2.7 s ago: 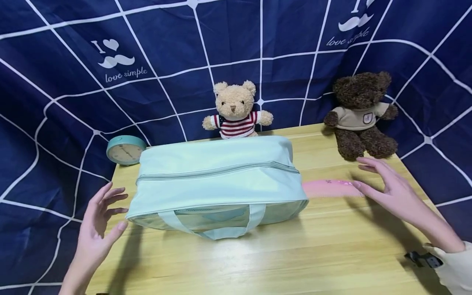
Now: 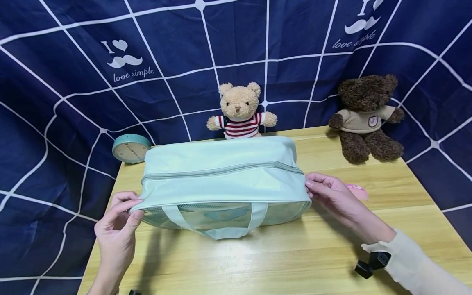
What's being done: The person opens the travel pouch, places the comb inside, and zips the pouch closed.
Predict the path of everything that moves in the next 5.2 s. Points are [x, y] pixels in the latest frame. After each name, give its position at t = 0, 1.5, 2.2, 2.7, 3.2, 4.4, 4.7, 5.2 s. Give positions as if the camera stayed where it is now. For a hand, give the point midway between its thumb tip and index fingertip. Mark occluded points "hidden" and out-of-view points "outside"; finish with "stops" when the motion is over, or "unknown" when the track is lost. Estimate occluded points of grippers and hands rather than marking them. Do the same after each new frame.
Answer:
right hand: [314, 185] [318, 165] [293, 151] [274, 155] [262, 160] [212, 170] [195, 173] [160, 178]

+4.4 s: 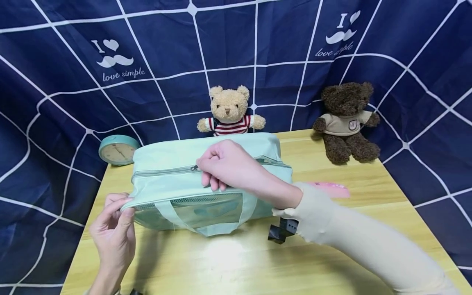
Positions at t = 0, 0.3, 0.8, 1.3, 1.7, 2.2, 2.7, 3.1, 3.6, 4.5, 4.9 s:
left hand: [138, 202] [138, 205] [138, 205] [137, 204] [137, 204] [134, 204] [129, 204] [130, 201] [136, 181] [154, 175] [154, 179]
right hand: [204, 167] [187, 170] [152, 174] [137, 181] [140, 185] [126, 179] [131, 174] [152, 167] [187, 163] [282, 153] [331, 150]

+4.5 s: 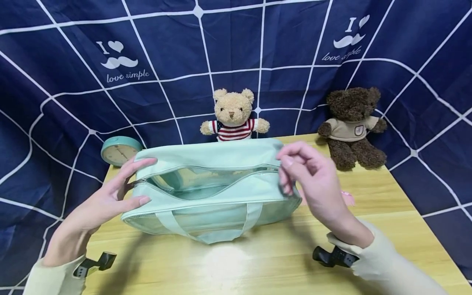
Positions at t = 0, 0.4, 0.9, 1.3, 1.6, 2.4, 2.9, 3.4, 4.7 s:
pink comb: [347, 198] [347, 198] [347, 198] [347, 198] [347, 198] [328, 195] [329, 197] [333, 184] [260, 159]
right hand: [288, 160] [338, 158] [345, 169] [346, 181] [347, 190] [346, 199] [351, 196] [362, 186] [290, 155]

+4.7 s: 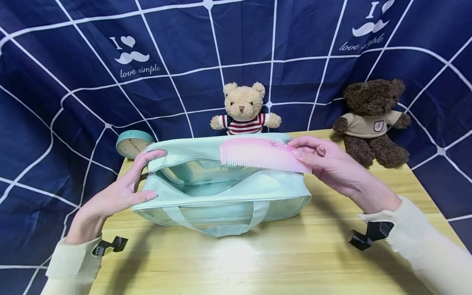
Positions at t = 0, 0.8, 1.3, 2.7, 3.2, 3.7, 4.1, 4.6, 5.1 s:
pink comb: [265, 154] [240, 173] [218, 176] hidden hidden [218, 194] hidden hidden hidden
left hand: [167, 174] [168, 175] [167, 174] [168, 174] [168, 173] [168, 174] [168, 174] [160, 172] [143, 174]
right hand: [300, 151] [273, 164] [254, 169] unknown

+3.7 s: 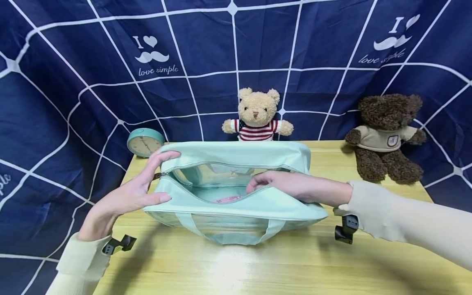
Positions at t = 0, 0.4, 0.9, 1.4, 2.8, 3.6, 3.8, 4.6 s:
left hand: [181, 175] [181, 175] [173, 173] [156, 174] [159, 178] stops
right hand: [255, 196] [256, 182] [259, 176] [218, 173] [177, 179] [171, 184] [172, 183] [173, 176]

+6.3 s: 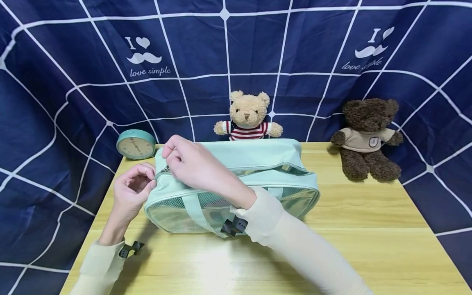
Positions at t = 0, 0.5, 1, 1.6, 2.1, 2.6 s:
right hand: [174, 158] [196, 154] [227, 143] [262, 142] [296, 142] [328, 159]

